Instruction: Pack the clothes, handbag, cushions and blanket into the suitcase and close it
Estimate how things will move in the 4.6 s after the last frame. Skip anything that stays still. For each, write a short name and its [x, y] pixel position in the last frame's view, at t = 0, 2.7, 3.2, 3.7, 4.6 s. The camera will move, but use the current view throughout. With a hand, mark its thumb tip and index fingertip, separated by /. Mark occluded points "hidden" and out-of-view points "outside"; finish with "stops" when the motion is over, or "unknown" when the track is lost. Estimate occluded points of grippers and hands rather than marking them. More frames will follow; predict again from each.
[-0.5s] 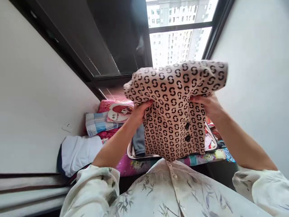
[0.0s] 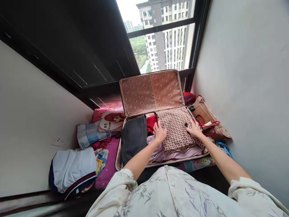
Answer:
white jacket with striped hem: [74, 171] [79, 167] [67, 170] [78, 149] [150, 135]
left hand: [168, 130]/[160, 122] [73, 170]/[66, 172] [55, 173]/[59, 170] [51, 156]/[58, 152] [154, 157]/[151, 142]

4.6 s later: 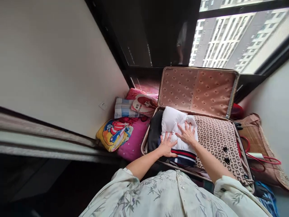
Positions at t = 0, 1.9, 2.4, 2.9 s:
left hand: [178, 157]/[178, 140] [135, 105]/[132, 108] unknown
right hand: [177, 132]/[179, 124] [165, 143]/[167, 138] stops

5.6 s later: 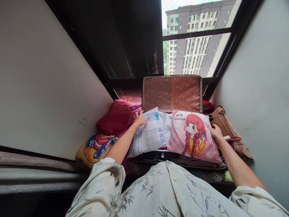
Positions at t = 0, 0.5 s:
blue plaid cushion: [147, 133] [156, 130]
left hand: [150, 119]/[143, 113] [160, 128]/[154, 116]
right hand: [207, 125]/[210, 124] [188, 129]/[190, 122]

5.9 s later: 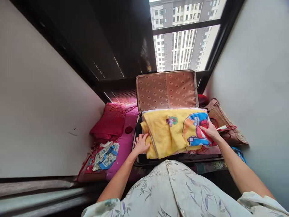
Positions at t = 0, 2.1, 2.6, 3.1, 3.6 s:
left hand: [149, 145]/[149, 136] [151, 128]/[146, 123] [143, 130]/[140, 128] [141, 131]/[134, 125] [157, 123]/[154, 118]
right hand: [199, 127]/[201, 123] [203, 133]/[204, 121] [196, 119]/[202, 115] [208, 126]/[210, 121] [183, 120]/[182, 116]

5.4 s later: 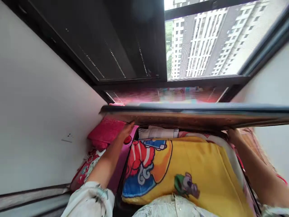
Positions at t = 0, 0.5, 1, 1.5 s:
black suitcase with pink lining: [190, 130] [190, 181] [183, 174] [187, 190]
right hand: [222, 123]/[221, 124] [274, 182]/[255, 167] [263, 216]/[264, 195] [260, 212]/[256, 193]

